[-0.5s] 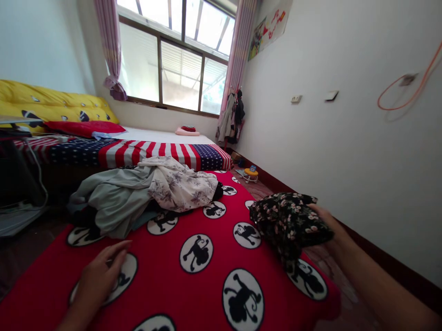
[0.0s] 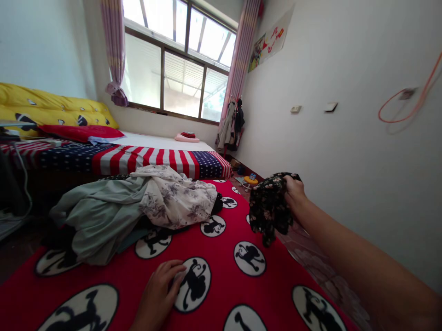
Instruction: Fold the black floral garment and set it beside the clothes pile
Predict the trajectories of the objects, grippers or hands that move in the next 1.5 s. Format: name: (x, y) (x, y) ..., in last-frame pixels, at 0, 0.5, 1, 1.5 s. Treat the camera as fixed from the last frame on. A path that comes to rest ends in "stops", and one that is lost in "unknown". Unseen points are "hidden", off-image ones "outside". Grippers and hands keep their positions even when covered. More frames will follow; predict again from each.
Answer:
black floral garment: (271, 204) (253, 206) (239, 208) (239, 208)

